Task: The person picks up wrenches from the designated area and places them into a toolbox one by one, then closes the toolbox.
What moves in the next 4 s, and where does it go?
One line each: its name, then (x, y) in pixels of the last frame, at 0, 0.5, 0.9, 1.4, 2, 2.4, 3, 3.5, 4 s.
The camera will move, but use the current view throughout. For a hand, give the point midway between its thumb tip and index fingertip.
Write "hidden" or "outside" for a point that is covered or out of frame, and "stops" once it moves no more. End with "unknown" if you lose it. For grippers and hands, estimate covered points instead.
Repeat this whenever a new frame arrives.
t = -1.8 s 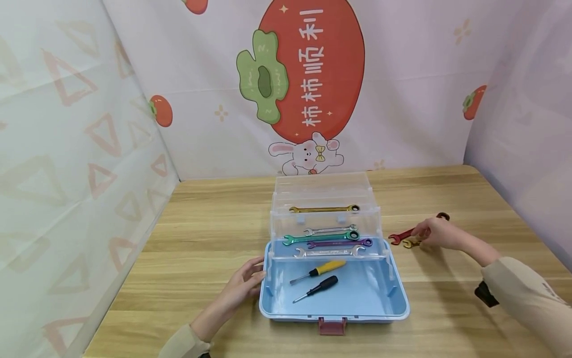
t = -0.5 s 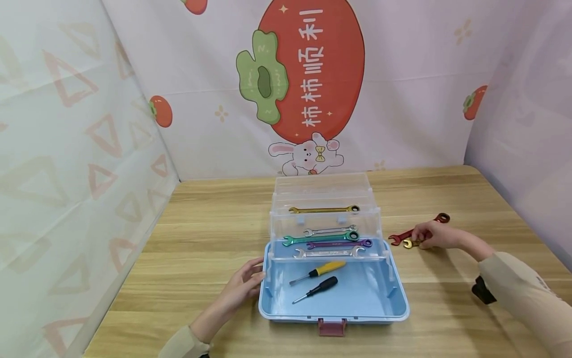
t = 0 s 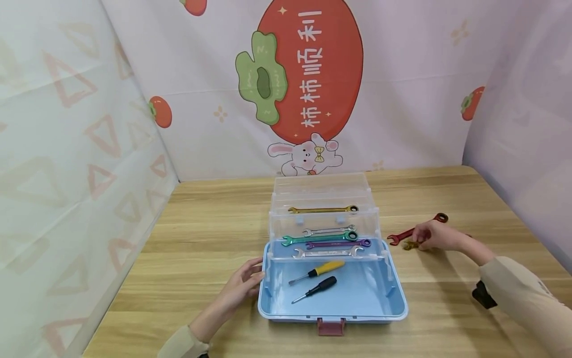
gold ratchet wrench: (417, 244) (418, 246) (419, 244) (424, 230) (424, 220) (421, 210) (400, 193) (373, 187) (357, 187)
right hand: (419, 247) (421, 249) (422, 247) (425, 235) (422, 224) (415, 214) (388, 195) (360, 190) (342, 190)

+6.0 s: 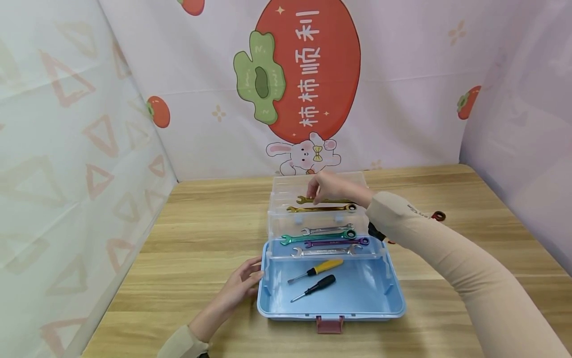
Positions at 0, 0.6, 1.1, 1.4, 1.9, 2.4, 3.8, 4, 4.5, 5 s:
right hand: (310, 203) (311, 203) (311, 203) (310, 204) (311, 200) (325, 193) (398, 198) (401, 202) (409, 214) (412, 227)

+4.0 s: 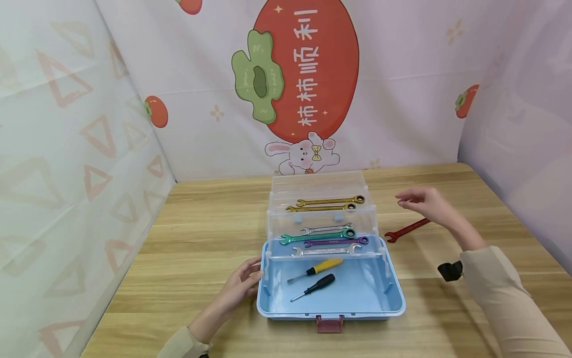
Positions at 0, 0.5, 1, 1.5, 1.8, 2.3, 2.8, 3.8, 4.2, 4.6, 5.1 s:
red ratchet wrench: (414, 227) (414, 227) (414, 227) (413, 226) (412, 226) (411, 226) (412, 226) (415, 229) (417, 223) (417, 214) (415, 196)
right hand: (400, 201) (408, 213) (411, 226) (406, 231) (405, 232) (406, 233) (407, 234) (411, 234) (409, 228) (410, 217) (407, 200)

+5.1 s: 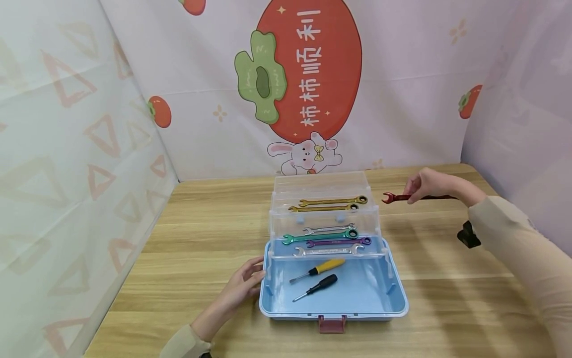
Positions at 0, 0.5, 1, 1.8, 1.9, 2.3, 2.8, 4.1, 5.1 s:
red ratchet wrench: (418, 197) (412, 184) (393, 176) (354, 175) (349, 176) (333, 179) (321, 186) (323, 187) (328, 190)
right hand: (410, 201) (402, 188) (383, 179) (342, 178) (337, 179) (321, 181) (311, 188) (312, 189) (330, 181)

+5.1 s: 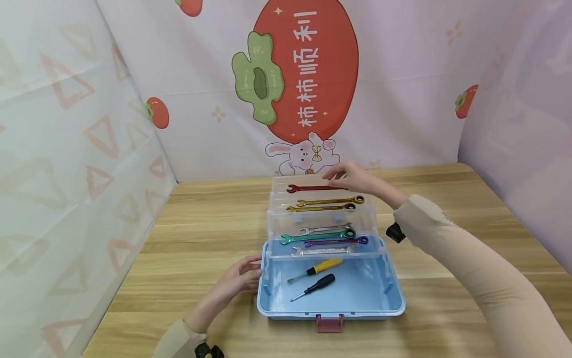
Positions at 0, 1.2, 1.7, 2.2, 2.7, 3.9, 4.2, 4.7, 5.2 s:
left hand: (263, 265) (257, 221) (264, 216) (269, 219) (269, 220) (264, 213) (263, 214) (260, 217) (254, 216)
right hand: (327, 181) (377, 193) (374, 206) (374, 212) (374, 212) (379, 205) (379, 204) (382, 209) (393, 209)

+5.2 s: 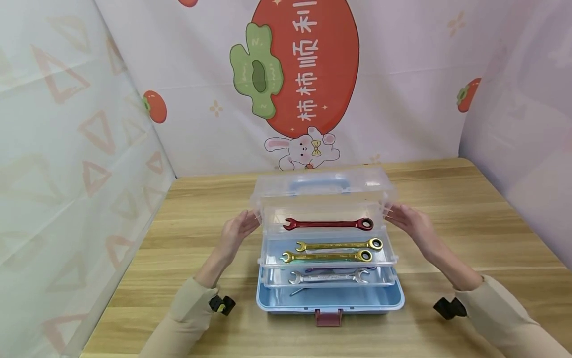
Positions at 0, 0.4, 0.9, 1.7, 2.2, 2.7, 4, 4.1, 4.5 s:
blue toolbox with clear lid: (327, 246) (328, 252) (328, 259) (329, 264) (329, 268) stops
left hand: (253, 212) (254, 214) (255, 235) (257, 259) (260, 274) stops
right hand: (393, 205) (398, 210) (399, 232) (401, 257) (401, 274) (401, 276) (336, 313) (333, 314) (327, 312)

